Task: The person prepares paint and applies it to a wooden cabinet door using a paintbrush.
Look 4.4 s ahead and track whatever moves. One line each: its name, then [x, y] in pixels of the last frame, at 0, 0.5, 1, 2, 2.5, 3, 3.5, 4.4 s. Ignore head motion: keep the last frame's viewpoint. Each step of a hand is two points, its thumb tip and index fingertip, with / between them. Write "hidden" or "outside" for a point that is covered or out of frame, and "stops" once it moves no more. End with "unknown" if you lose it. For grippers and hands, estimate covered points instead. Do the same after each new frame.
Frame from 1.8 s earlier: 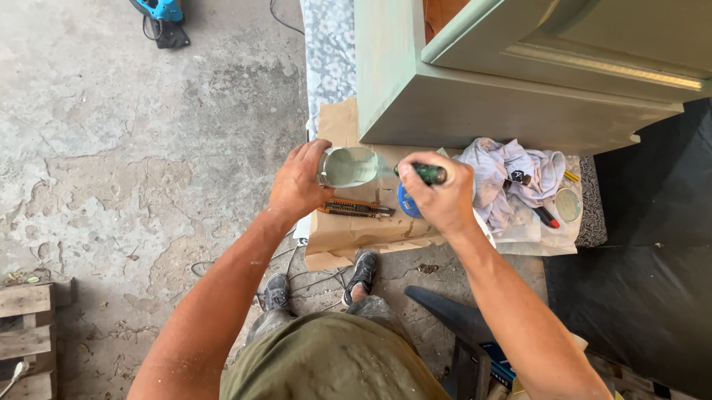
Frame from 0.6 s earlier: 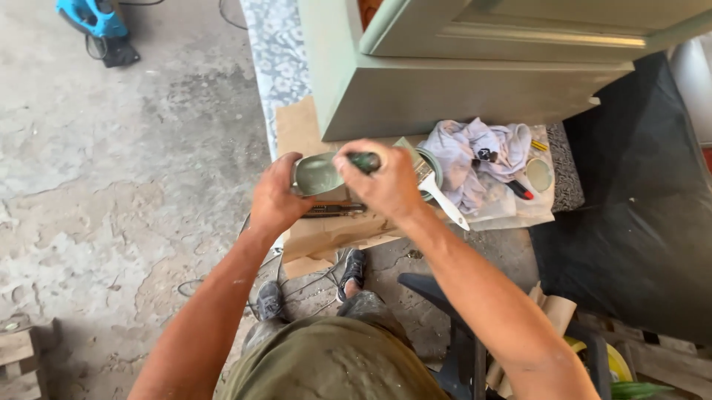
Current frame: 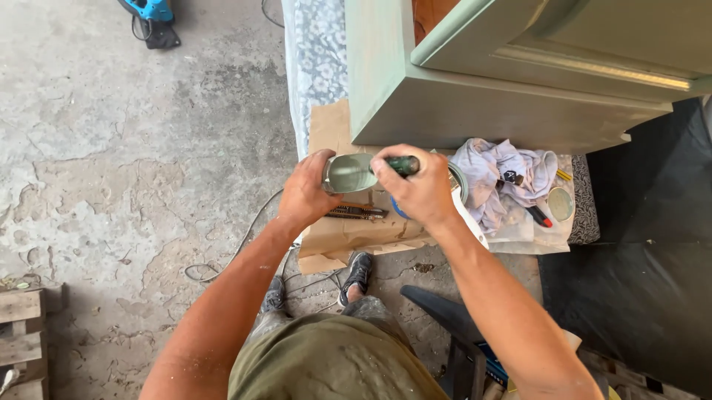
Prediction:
right hand: [377, 164]/[374, 163] [386, 171]/[385, 171] [381, 162]/[379, 161] [381, 162]/[379, 160] [391, 165]/[391, 165] [375, 159]/[373, 159] [386, 161]/[389, 158] [386, 155]/[389, 154]

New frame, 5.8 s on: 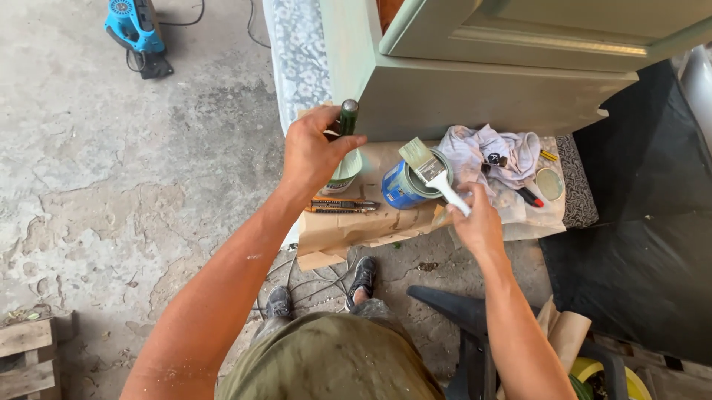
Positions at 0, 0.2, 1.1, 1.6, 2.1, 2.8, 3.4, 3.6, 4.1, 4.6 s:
green-handled screwdriver: [347, 124] [341, 119] [326, 71] [328, 84] [326, 72] [316, 74] [336, 88] [333, 98] [337, 99] [372, 195]
white-handled paintbrush: [435, 177] [450, 166] [376, 180] [396, 176] [379, 182] [387, 176] [356, 161] [343, 166] [356, 163] [356, 163]
left hand: [363, 140]/[350, 116] [359, 133]/[344, 107] [350, 73]/[320, 77] [343, 86]/[334, 71] [339, 74]/[330, 29] [317, 77]/[314, 14] [338, 107]/[355, 52] [336, 107]/[350, 59] [339, 113]/[353, 61] [358, 198]/[411, 178]
right hand: [447, 210]/[459, 188] [460, 205]/[466, 184] [396, 207]/[394, 191] [418, 203]/[418, 182] [403, 208]/[399, 188] [415, 197]/[409, 179] [382, 156]/[374, 150] [369, 155]/[353, 156] [389, 158]/[387, 157] [393, 223]/[357, 238]

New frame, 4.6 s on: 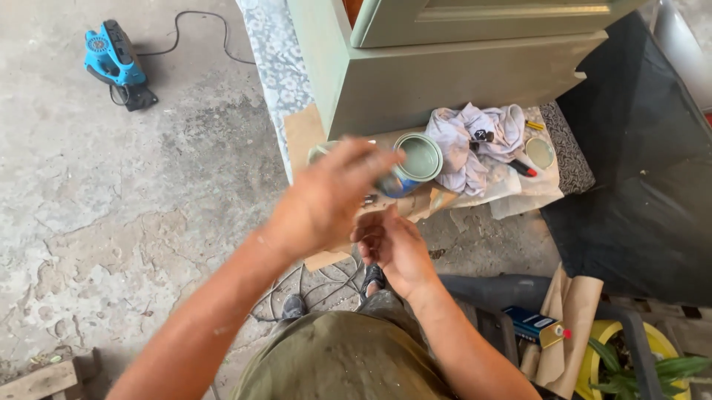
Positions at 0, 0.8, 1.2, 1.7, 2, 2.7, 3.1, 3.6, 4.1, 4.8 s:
green-handled screwdriver: [366, 181] [415, 271] [423, 266] [349, 268] [356, 279] [350, 275] [352, 273] [353, 276] [371, 286] [405, 283]
left hand: [353, 183]/[399, 155] [313, 274]/[304, 265] [322, 248]/[311, 248] [336, 285]/[318, 263] [342, 297]/[333, 265] [341, 268]/[340, 262] [322, 270]/[344, 254] [333, 254]/[338, 256] [333, 254]/[336, 256] [334, 248]/[334, 251]
right hand: [390, 205]/[358, 225] [410, 290]/[398, 290] [426, 290]/[418, 291] [367, 280]/[362, 283] [364, 285]/[360, 291] [363, 285]/[364, 296] [365, 279]/[361, 284] [357, 286]/[359, 279] [385, 300]/[385, 299] [423, 300]/[424, 284]

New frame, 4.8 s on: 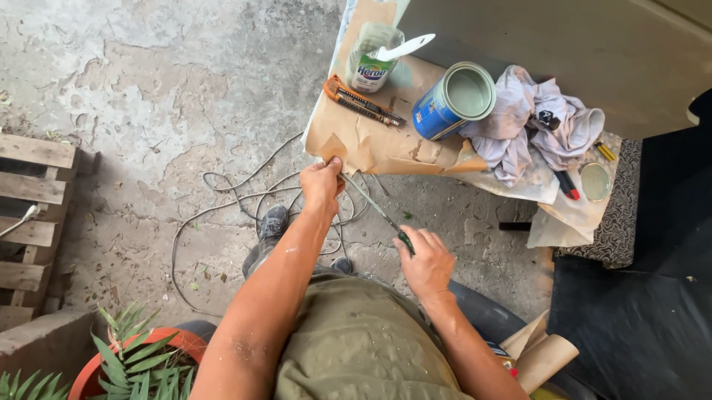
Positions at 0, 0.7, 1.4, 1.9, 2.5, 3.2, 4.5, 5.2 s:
green-handled screwdriver: [385, 217] [412, 218] [354, 189] [365, 205] [385, 227] [402, 248] [448, 320] [438, 229]
left hand: [338, 158]/[337, 164] [335, 160]/[334, 166] [335, 174]/[337, 170] [341, 163]/[337, 164] [336, 159]/[330, 162] [332, 162]/[326, 165] [431, 321]/[436, 317] [418, 236]/[421, 232]
right hand: [393, 241]/[402, 228] [423, 247]/[434, 238] [371, 225]/[370, 217] [368, 233]/[372, 222] [398, 251]/[396, 240] [406, 265]/[408, 250] [422, 323]/[431, 323] [413, 244]/[423, 239]

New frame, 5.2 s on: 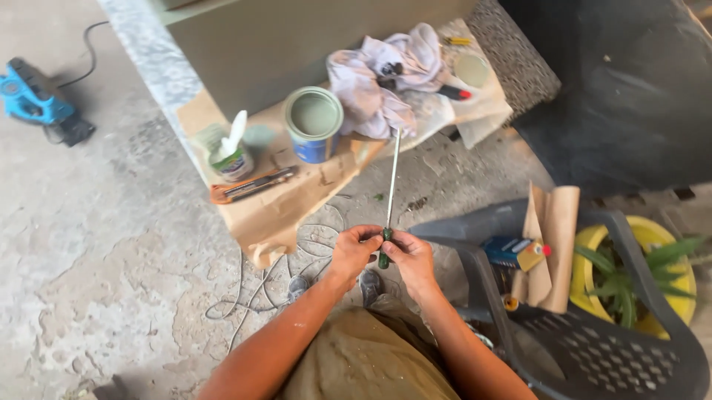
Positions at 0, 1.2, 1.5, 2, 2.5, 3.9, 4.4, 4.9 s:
green-handled screwdriver: [389, 217] [444, 45] [452, 63] [507, 26] outside [702, 361] [582, 256] [535, 237]
crumpled pale lilac rag: [384, 80] [390, 71] [394, 88] [421, 57] [526, 1] [616, 376] [626, 390] [626, 390]
left hand: [379, 237]/[380, 230] [395, 115]/[353, 82] [393, 118]/[396, 107] [438, 147]/[459, 115] [483, 63]/outside [472, 322]/[477, 310] [578, 304]/[574, 277] [579, 271]/[570, 261]
right hand: [383, 244]/[387, 232] [422, 85]/[419, 79] [428, 95]/[423, 83] [464, 41]/[460, 35] outside [657, 372]/[663, 372] [568, 272]/[568, 268] [529, 255]/[529, 253]

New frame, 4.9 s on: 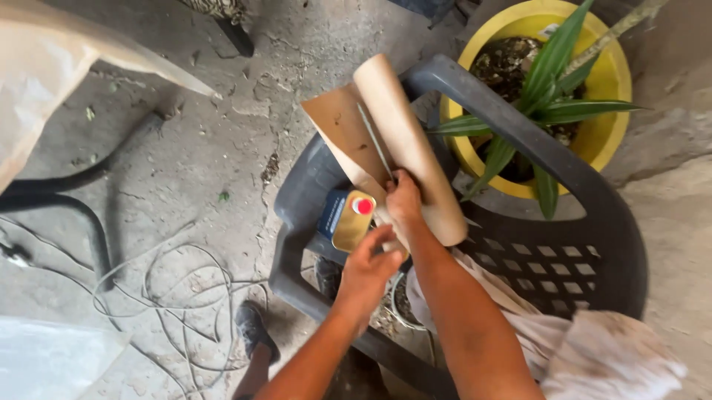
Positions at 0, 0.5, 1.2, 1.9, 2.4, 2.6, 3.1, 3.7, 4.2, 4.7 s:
black and red marker: outside outside outside [35, 163] [381, 160] [375, 153] stops
small yellow-handled screwdriver: outside outside outside outside outside outside outside outside [389, 187] [392, 204]
small clear plastic packet: hidden hidden outside outside outside outside [23, 130] [228, 134] [433, 185] [390, 183]
left hand: [397, 254]/[390, 226] [367, 298]/[370, 276] outside outside outside outside outside outside [382, 182]/[382, 185] [337, 164]/[340, 166]
right hand: [390, 181]/[392, 175] [393, 179]/[397, 160] outside [83, 186]/[1, 157] [388, 166]/[391, 140] [376, 160]/[382, 144] outside [205, 171]/[220, 129] [418, 196]/[426, 183] [405, 193]/[412, 189]

